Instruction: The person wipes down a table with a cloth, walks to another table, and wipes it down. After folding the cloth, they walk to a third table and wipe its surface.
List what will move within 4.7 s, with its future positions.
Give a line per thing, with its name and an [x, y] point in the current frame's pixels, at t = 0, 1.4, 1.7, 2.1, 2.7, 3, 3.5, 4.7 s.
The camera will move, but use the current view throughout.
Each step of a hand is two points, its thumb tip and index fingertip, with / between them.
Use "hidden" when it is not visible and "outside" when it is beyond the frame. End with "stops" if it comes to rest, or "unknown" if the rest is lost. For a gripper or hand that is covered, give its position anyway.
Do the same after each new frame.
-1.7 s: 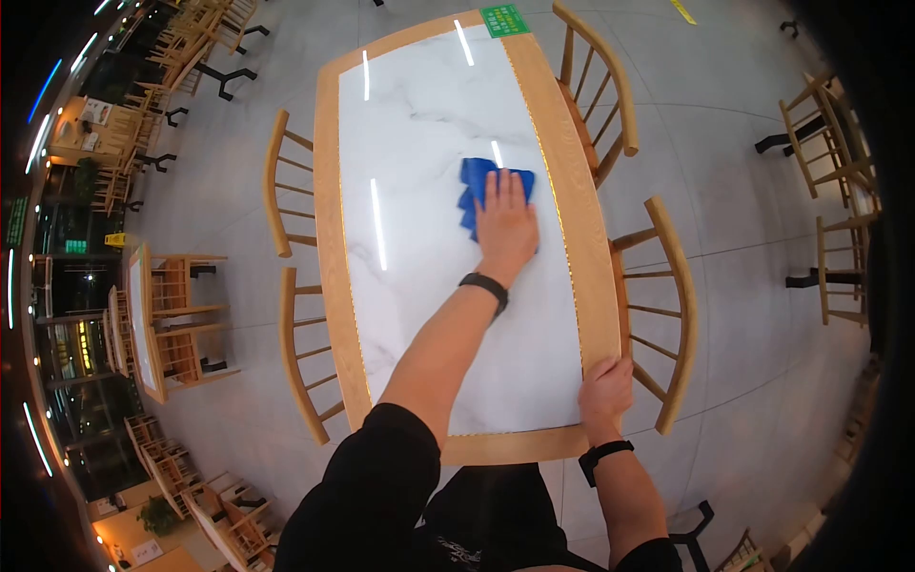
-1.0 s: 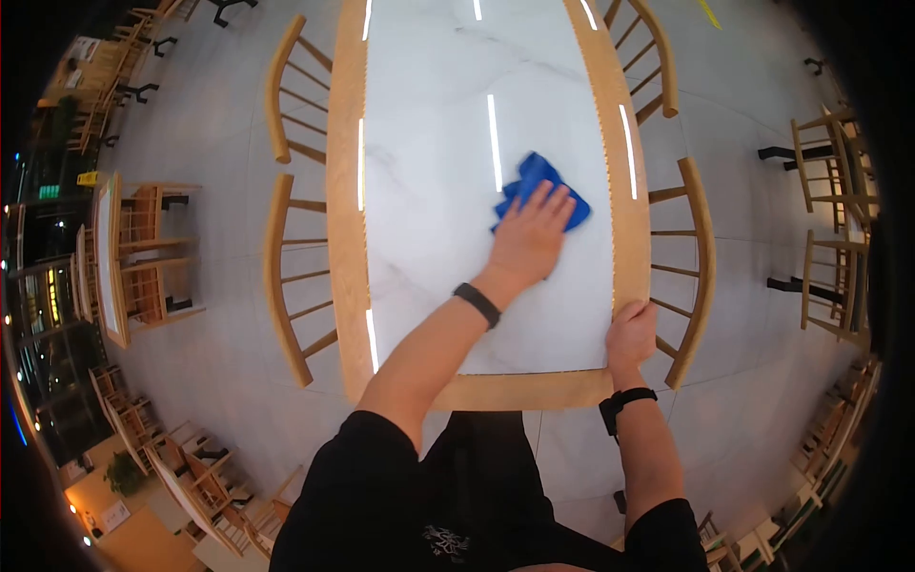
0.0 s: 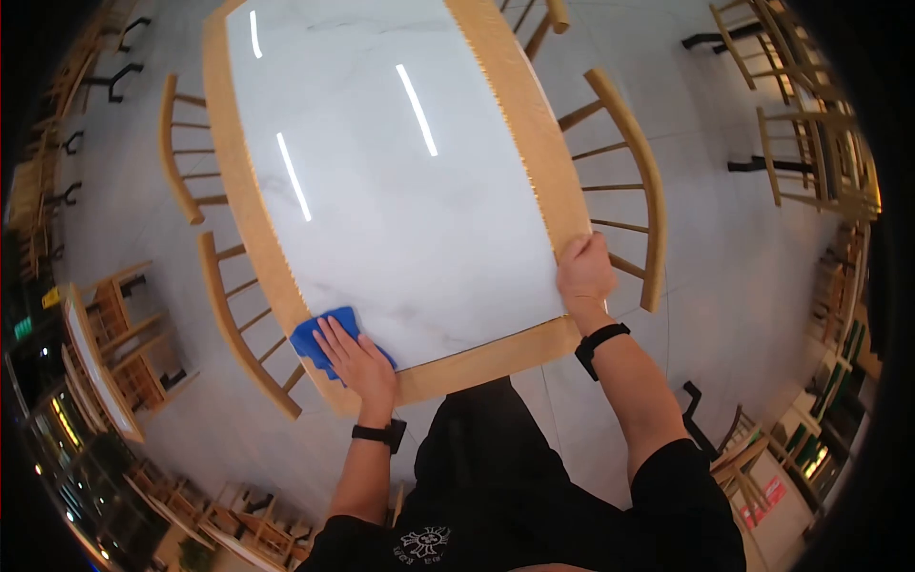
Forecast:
blue cleaning cloth: [335, 343] [333, 312] [317, 389] [395, 368] [591, 319] [582, 318] [382, 373] [248, 128]
left hand: [362, 335]/[332, 317] [368, 319]/[347, 292] [335, 381]/[310, 370] [433, 374]/[414, 349] [604, 360]/[617, 342] [582, 357]/[601, 340] [410, 388]/[397, 360] [266, 111]/[250, 98]

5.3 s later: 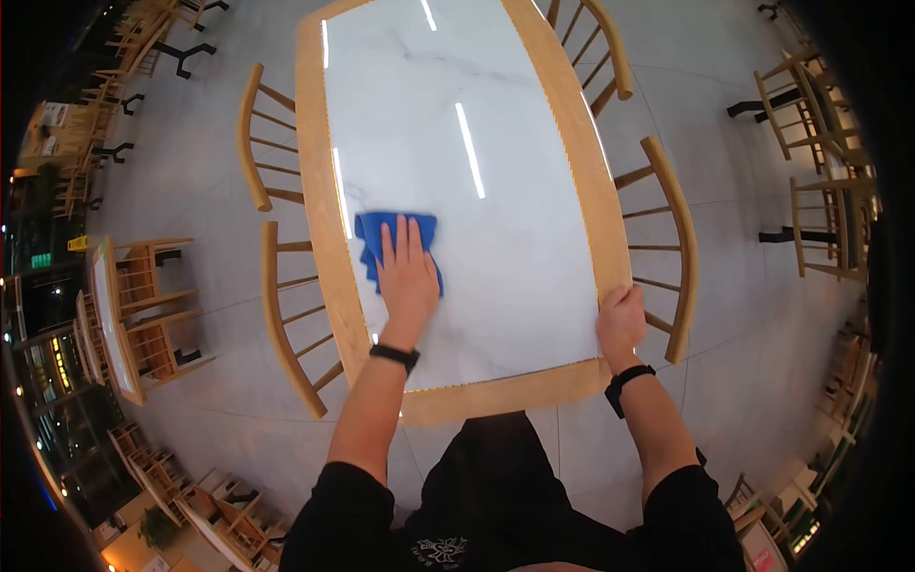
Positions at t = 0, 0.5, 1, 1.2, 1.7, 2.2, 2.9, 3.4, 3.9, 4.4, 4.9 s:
blue cleaning cloth: [396, 247] [449, 364] [447, 119] [448, 84] [468, 136] [520, 354] [555, 241] [555, 70] [602, 176] [528, 357] [383, 381]
left hand: [424, 254]/[412, 222] [477, 379]/[474, 348] [474, 127]/[470, 100] [474, 86]/[468, 64] [492, 146]/[490, 118] [531, 380]/[550, 356] [549, 270]/[580, 260] [574, 80]/[580, 62] [615, 208]/[630, 189] [540, 384]/[560, 363] [412, 390]/[401, 364]

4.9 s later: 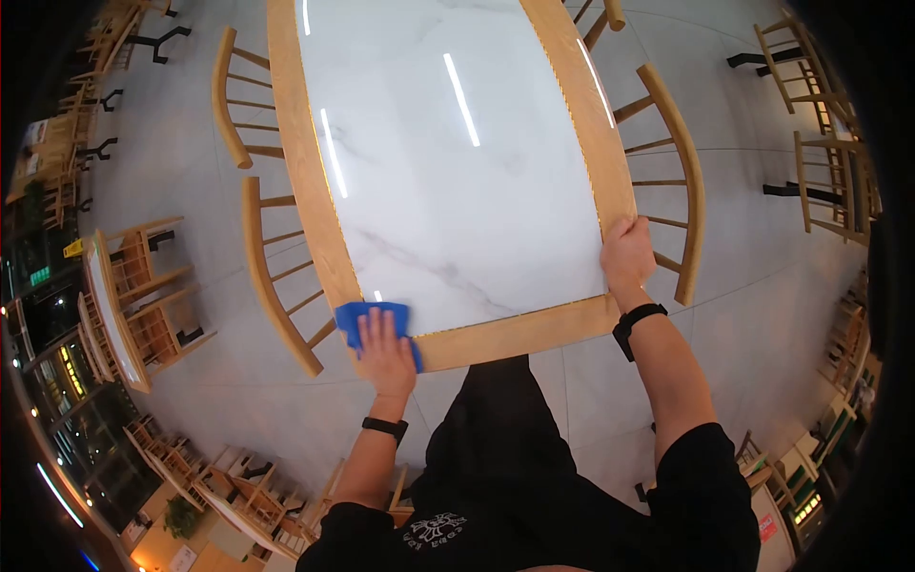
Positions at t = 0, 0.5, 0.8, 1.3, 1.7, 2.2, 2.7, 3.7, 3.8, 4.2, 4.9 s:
blue cleaning cloth: [376, 330] [311, 159] [297, 91] [307, 163] [350, 331] [405, 324] [373, 100] [435, 233] [459, 277] [510, 316] [513, 41]
left hand: [408, 339]/[394, 311] [328, 148]/[312, 129] [315, 78]/[302, 65] [329, 158]/[313, 137] [375, 334]/[354, 310] [435, 336]/[423, 305] [401, 97]/[393, 72] [470, 245]/[458, 210] [489, 292]/[483, 257] [528, 348]/[546, 323] [538, 62]/[549, 38]

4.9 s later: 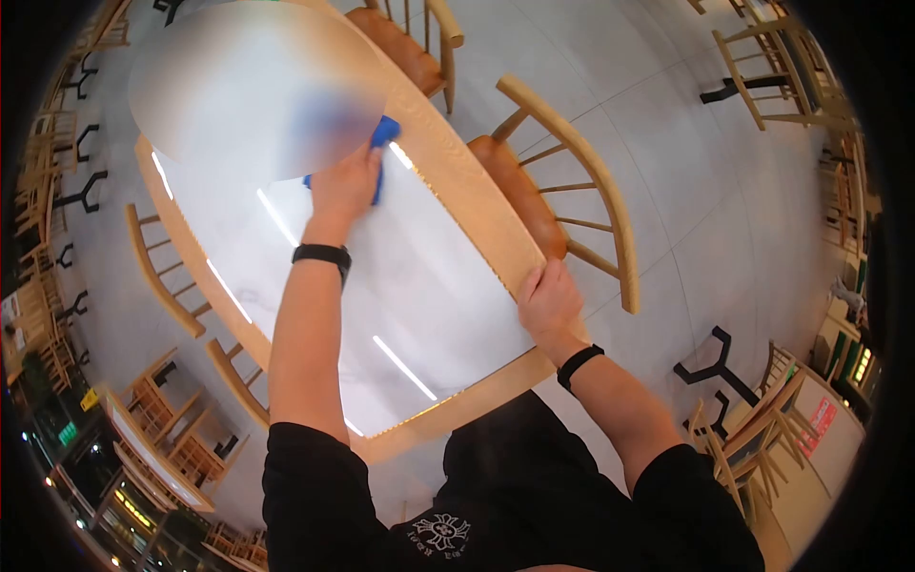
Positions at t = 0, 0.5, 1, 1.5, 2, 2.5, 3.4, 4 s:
blue cleaning cloth: [340, 143] [345, 92] [445, 281] [482, 381] [396, 399] [225, 293] [269, 347] [372, 449]
left hand: [375, 149]/[375, 115] [386, 97]/[378, 66] [479, 307]/[486, 275] [506, 403]/[520, 381] [422, 410]/[412, 386] [233, 275]/[217, 264] [287, 335]/[265, 319] [396, 448]/[381, 435]
right hand: [533, 271]/[546, 264] [535, 273]/[548, 264] [535, 264]/[547, 266] [536, 262]/[546, 264] [535, 264]/[547, 264] [536, 267]/[547, 263] [534, 267]/[546, 268] [577, 436]/[591, 421]

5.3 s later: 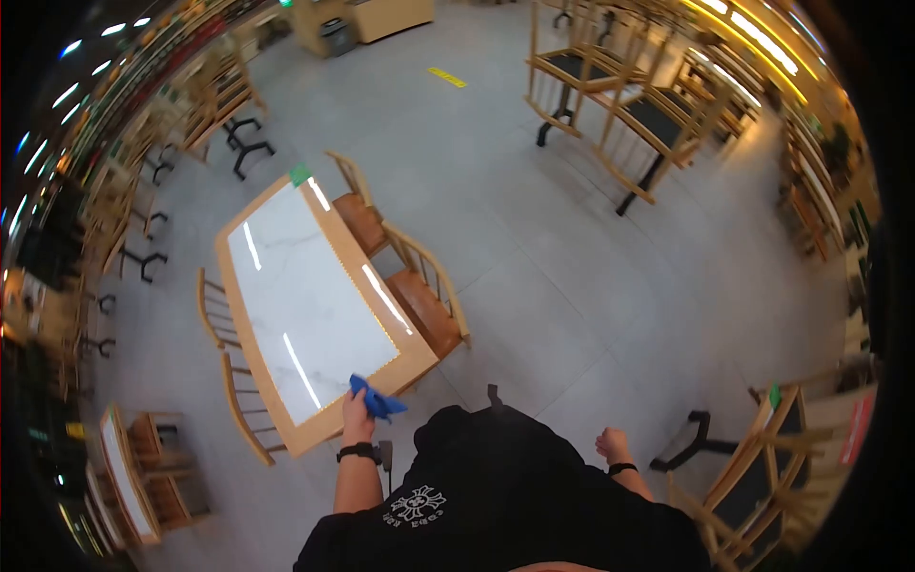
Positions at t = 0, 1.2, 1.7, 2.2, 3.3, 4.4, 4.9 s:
blue cleaning cloth: [375, 399] [546, 154] [481, 108] [413, 107] [292, 102] [227, 152] [217, 181]
left hand: [362, 387]/[363, 381] [536, 140]/[541, 140] [470, 99]/[469, 105] [395, 107]/[399, 112] [292, 97]/[287, 110] [231, 131]/[219, 141] [217, 169]/[214, 180]
right hand: [602, 429]/[598, 432] [560, 146]/[554, 147] [478, 93]/[475, 100] [414, 92]/[411, 102] [286, 90]/[286, 100] [226, 153]/[228, 160] [207, 190]/[216, 188]

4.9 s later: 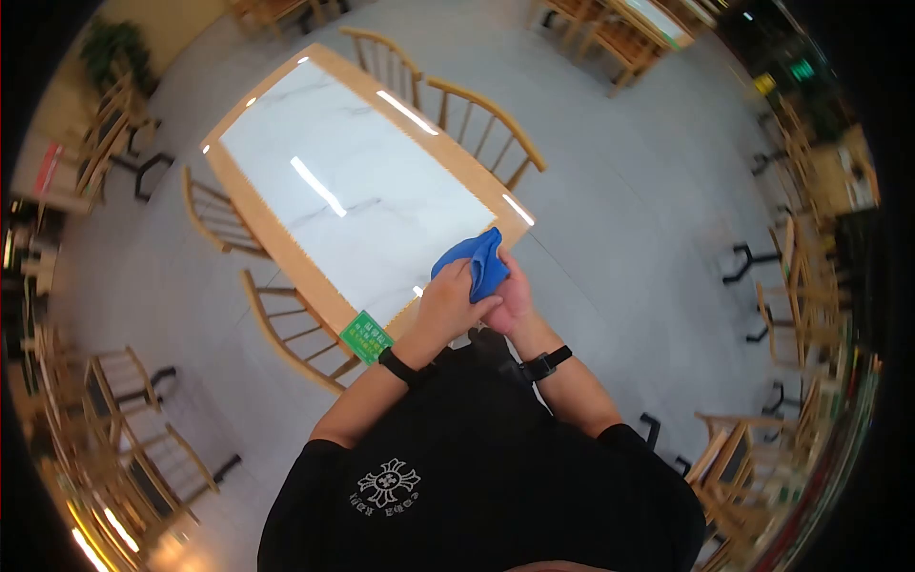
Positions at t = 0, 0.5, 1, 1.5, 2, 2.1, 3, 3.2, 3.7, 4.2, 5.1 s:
blue cleaning cloth: [473, 266] [486, 230] [404, 252] [385, 261] [390, 267] [387, 273] [306, 277] [334, 302] [359, 296] [296, 257] [308, 219]
left hand: [495, 299]/[482, 266] [477, 236]/[478, 230] [358, 276]/[350, 268] [348, 340]/[354, 347] [343, 347]/[352, 350] [342, 346]/[357, 348] stops
right hand: [505, 247]/[472, 251] [502, 225]/[493, 213] [424, 236]/[429, 230] [384, 279]/[371, 252] [392, 287]/[373, 271] [393, 295]/[371, 283] [306, 295]/[292, 293] [344, 324]/[328, 327] [375, 313]/[351, 321] [295, 266]/[280, 262] [304, 227]/[292, 221]

